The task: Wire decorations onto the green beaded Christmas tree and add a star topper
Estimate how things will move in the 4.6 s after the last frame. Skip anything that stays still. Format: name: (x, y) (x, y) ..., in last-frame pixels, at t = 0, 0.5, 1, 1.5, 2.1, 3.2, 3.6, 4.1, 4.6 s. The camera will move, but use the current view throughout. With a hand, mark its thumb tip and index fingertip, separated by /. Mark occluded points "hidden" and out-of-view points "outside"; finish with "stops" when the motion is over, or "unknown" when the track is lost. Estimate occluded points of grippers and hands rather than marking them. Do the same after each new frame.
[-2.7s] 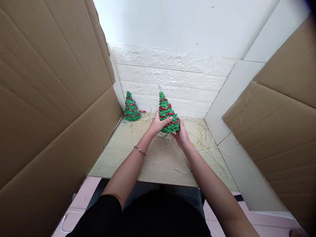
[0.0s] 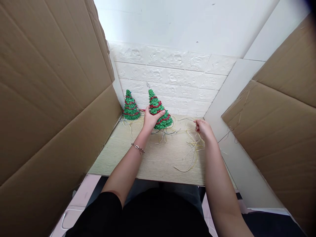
green beaded Christmas tree with star topper: (158, 113) (169, 120) (173, 126) (166, 118) (158, 113) stops
thin pale wire: hidden (189, 119) (182, 118) (198, 113) (178, 120) (176, 122) (177, 121) (176, 122) (174, 123)
left hand: (164, 111)/(155, 105) (172, 121)/(172, 116) (175, 128)/(178, 120) (172, 118)/(168, 112) (164, 111)/(159, 108) stops

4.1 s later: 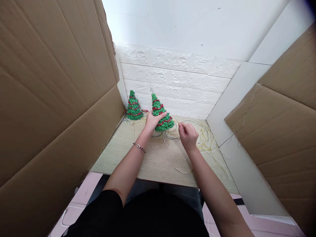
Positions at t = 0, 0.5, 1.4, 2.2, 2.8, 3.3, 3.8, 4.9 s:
right hand: (180, 125)/(177, 125) (178, 126)/(176, 128) (176, 127)/(175, 128) (172, 127)/(175, 122) (175, 126)/(173, 126) (174, 127)/(174, 123) (176, 125)/(175, 125) (173, 127)/(172, 127)

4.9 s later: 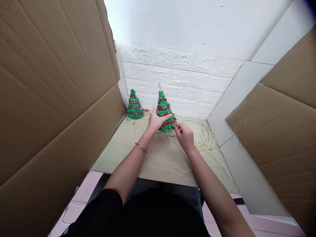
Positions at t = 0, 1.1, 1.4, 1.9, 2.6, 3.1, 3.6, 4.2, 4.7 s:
left hand: (171, 115)/(163, 110) (174, 119)/(165, 110) (174, 121)/(165, 109) (175, 119)/(166, 109) (172, 117)/(167, 104) (168, 112)/(168, 105) (162, 106)/(167, 107) (158, 104)/(165, 107) (167, 111)/(165, 109)
right hand: (174, 126)/(173, 127) (172, 126)/(177, 126) (170, 128)/(177, 129) (172, 125)/(179, 130) (179, 121)/(183, 130) (177, 121)/(178, 128) (173, 125)/(173, 132) (171, 128)/(172, 136) (171, 128)/(171, 135)

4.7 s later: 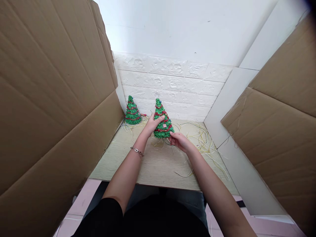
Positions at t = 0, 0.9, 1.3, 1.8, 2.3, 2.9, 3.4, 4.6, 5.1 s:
green beaded Christmas tree with star topper: (162, 122) (164, 122) (163, 122) (162, 121) (162, 121) (162, 121) (162, 121) (169, 130) (169, 132)
thin pale wire: hidden hidden hidden hidden hidden (182, 138) (193, 122) (179, 125) (183, 124)
left hand: (165, 116)/(163, 113) (170, 121)/(165, 114) (170, 122)/(166, 115) (168, 120)/(164, 114) (168, 120)/(163, 114) (168, 120)/(164, 114) (168, 120)/(164, 114) (174, 131)/(174, 122) (174, 133)/(176, 125)
right hand: (169, 132)/(170, 139) (175, 131)/(174, 121) (172, 133)/(172, 121) (186, 125)/(184, 122) (186, 133)/(190, 136) (182, 137)/(185, 141) (194, 121)/(194, 122) (178, 126)/(179, 124) (188, 121)/(187, 122)

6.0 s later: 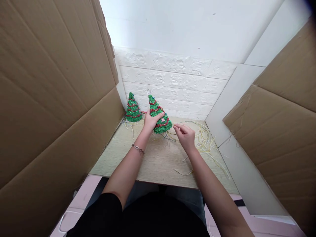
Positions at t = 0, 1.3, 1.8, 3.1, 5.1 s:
green beaded Christmas tree with star topper: (159, 117) (163, 120) (163, 120) (155, 115) (153, 114)
left hand: (164, 113)/(159, 109) (169, 117)/(165, 112) (168, 115)/(164, 112) (158, 109)/(152, 106) (158, 109)/(150, 105)

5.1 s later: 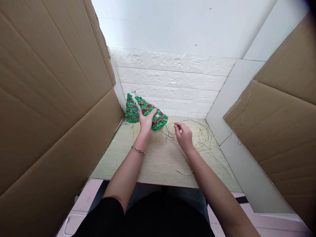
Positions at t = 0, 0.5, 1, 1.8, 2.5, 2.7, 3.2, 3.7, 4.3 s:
green beaded Christmas tree with star topper: (152, 115) (160, 118) (160, 118) (159, 116) (158, 116) (158, 116) (159, 116) (166, 120) (174, 124)
long pale yellow wire: hidden hidden hidden hidden (196, 135) (197, 131) (214, 126) (199, 130) (189, 129)
left hand: (157, 109)/(149, 106) (167, 115)/(160, 111) (166, 115)/(159, 110) (165, 113)/(159, 109) (163, 112)/(157, 108) (164, 112)/(157, 108) (164, 113)/(159, 109) (169, 118)/(166, 112) (178, 121)/(174, 113)
right hand: (175, 126)/(173, 125) (175, 127)/(171, 128) (173, 126)/(173, 126) (204, 123)/(201, 126) (194, 134)/(197, 137) (195, 130)/(197, 133) (204, 117)/(202, 116) (192, 117)/(185, 121) (193, 125)/(183, 124)

